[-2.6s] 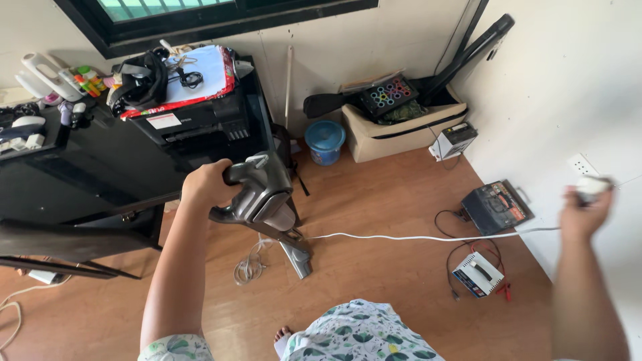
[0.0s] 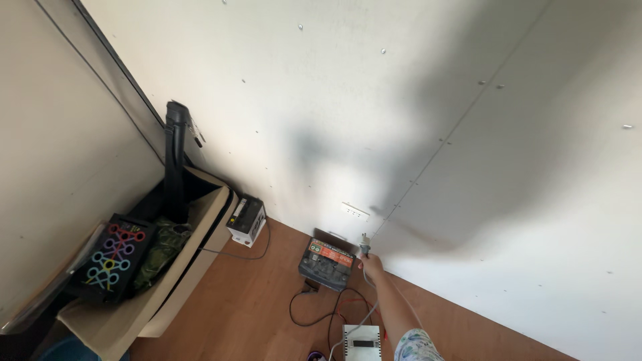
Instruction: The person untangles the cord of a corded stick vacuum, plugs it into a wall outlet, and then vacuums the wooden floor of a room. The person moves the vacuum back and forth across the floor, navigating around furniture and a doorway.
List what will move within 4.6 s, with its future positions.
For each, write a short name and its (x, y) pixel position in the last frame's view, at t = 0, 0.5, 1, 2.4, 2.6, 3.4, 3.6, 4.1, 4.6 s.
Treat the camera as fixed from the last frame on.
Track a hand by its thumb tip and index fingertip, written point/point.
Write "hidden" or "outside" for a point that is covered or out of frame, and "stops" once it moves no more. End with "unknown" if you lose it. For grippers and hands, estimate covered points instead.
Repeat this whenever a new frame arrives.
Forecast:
light grey power cord with plug: (369, 286) (378, 280) (380, 276) outside stops
right hand: (357, 248)/(357, 257) (373, 242)/(373, 250) (377, 228)/(376, 241) outside outside outside outside outside outside

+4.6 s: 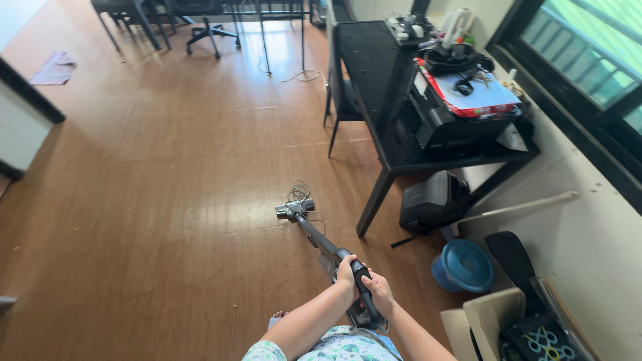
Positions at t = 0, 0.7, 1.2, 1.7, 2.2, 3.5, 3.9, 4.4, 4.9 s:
dark grey stick vacuum: (341, 267) (289, 269) (216, 283) (207, 252) (215, 234) (237, 227) (238, 227) (231, 224) (174, 218)
light grey power cord with plug: (299, 193) (299, 193) (299, 193) (299, 193) (299, 193) (299, 193) (299, 193) (299, 193) (244, 241)
left hand: (353, 254)/(362, 263) (294, 245)/(309, 255) (210, 287)/(216, 287) (191, 248)/(202, 248) (215, 231)/(222, 230) (236, 219)/(250, 217) (233, 213)/(254, 215) (243, 202)/(244, 210) (177, 192)/(174, 198)
right hand: (364, 277)/(358, 283) (298, 277)/(297, 269) (225, 303)/(218, 296) (214, 245)/(212, 254) (227, 228)/(214, 236) (245, 214)/(242, 219) (246, 212)/(242, 215) (260, 207)/(253, 212) (247, 267)/(241, 253)

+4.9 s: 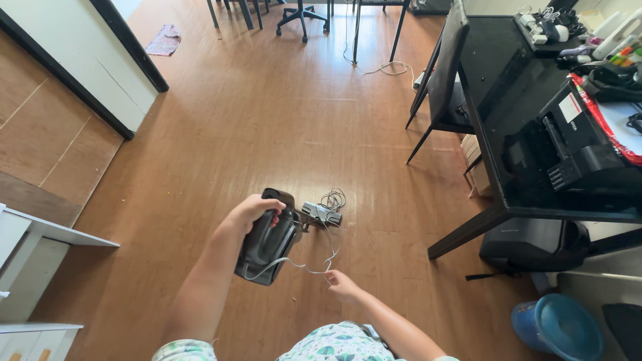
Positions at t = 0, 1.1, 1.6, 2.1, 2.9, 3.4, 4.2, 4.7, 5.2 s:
dark grey stick vacuum: (276, 233) (270, 225) (255, 250) (222, 241) (249, 240) (271, 250) (307, 241) (322, 235) (330, 242)
light grey power cord with plug: (329, 261) (322, 252) (373, 208) (414, 252) (463, 170) (371, 220) (359, 279) stops
left hand: (283, 206)/(277, 211) (256, 195)/(254, 204) (250, 231)/(249, 231) (207, 207)/(208, 212) (237, 210)/(237, 213) (258, 213)/(262, 221) (297, 213)/(312, 215) (321, 224)/(332, 215) (325, 237)/(334, 229)
right hand: (327, 288)/(320, 270) (296, 288)/(290, 267) (390, 180)/(397, 170) (521, 201)/(499, 199) (477, 170)/(485, 173) (388, 188)/(394, 175) (311, 225)/(306, 221) (326, 220)/(322, 231) (330, 236)/(327, 243)

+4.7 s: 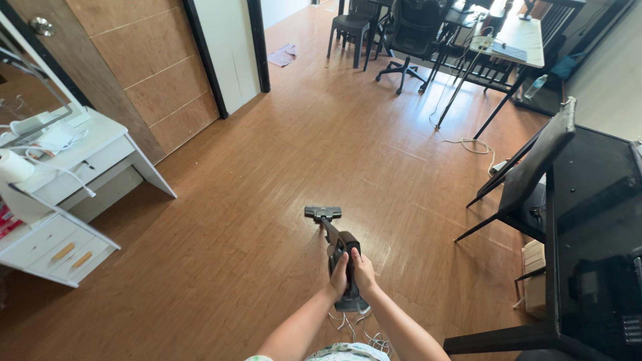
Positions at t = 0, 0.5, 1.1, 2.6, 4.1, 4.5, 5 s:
dark grey stick vacuum: (343, 259) (347, 269) (333, 285) (283, 207) (276, 203) (283, 180) (285, 166)
left hand: (346, 248)/(360, 245) (345, 262)/(356, 260) (330, 281)/(339, 279) (288, 200)/(298, 204) (275, 202)/(286, 203) (275, 170)/(292, 178) (289, 159)/(292, 150)
right hand: (352, 246)/(344, 255) (350, 264)/(345, 270) (339, 282)/(331, 290) (292, 200)/(286, 208) (279, 201)/(276, 208) (285, 192)/(284, 187) (291, 178)/(293, 174)

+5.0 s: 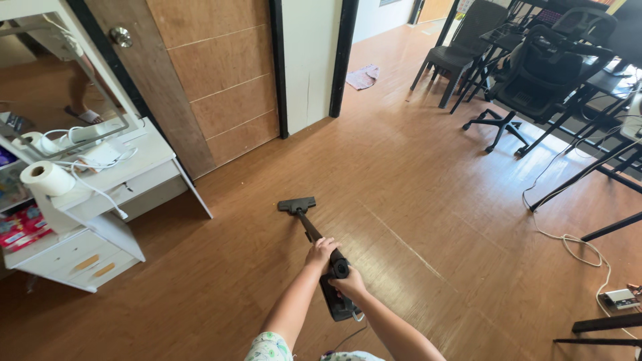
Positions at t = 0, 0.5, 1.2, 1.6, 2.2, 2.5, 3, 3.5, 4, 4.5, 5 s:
dark grey stick vacuum: (327, 259) (359, 269) (345, 237) (325, 210) (318, 209) (336, 215) (343, 210) (320, 184) (303, 172) (289, 162) (285, 159)
left hand: (334, 250)/(342, 240) (372, 278)/(373, 271) (357, 247)/(360, 240) (335, 216)/(339, 211) (330, 215)/(334, 210) (354, 224)/(357, 218) (364, 217)/(366, 212) (332, 189)/(334, 185) (317, 177)/(318, 174) (303, 168)/(304, 163) (298, 166)/(300, 161)
right hand: (330, 281)/(334, 274) (385, 304)/(381, 293) (370, 268)/(370, 260) (348, 236)/(347, 229) (339, 234)/(340, 228) (369, 243)/(366, 235) (384, 232)/(379, 224) (348, 203)/(346, 199) (329, 189)/(328, 184) (312, 176)/(311, 173) (307, 174)/(305, 170)

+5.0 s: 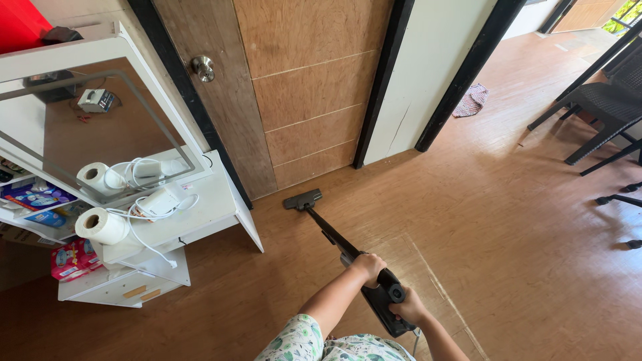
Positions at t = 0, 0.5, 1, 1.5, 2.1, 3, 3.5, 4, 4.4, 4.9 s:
dark grey stick vacuum: (361, 267) (376, 281) (355, 267) (364, 277) (403, 282) (435, 294) (414, 271) (402, 254) (420, 233) (440, 211)
left hand: (377, 280)/(380, 271) (399, 297)/(399, 284) (373, 278)/(379, 269) (385, 284)/(393, 275) (423, 298)/(434, 292) (442, 309)/(459, 301) (397, 310)/(406, 287) (383, 294)/(387, 255) (404, 265)/(406, 238) (427, 241)/(427, 218)
right hand: (389, 306)/(387, 298) (420, 320)/(416, 311) (387, 301)/(385, 293) (396, 309)/(395, 297) (431, 329)/(431, 316) (435, 331)/(441, 329) (407, 277)/(411, 276) (390, 256)/(392, 255) (410, 235)/(412, 235) (430, 216)/(433, 216)

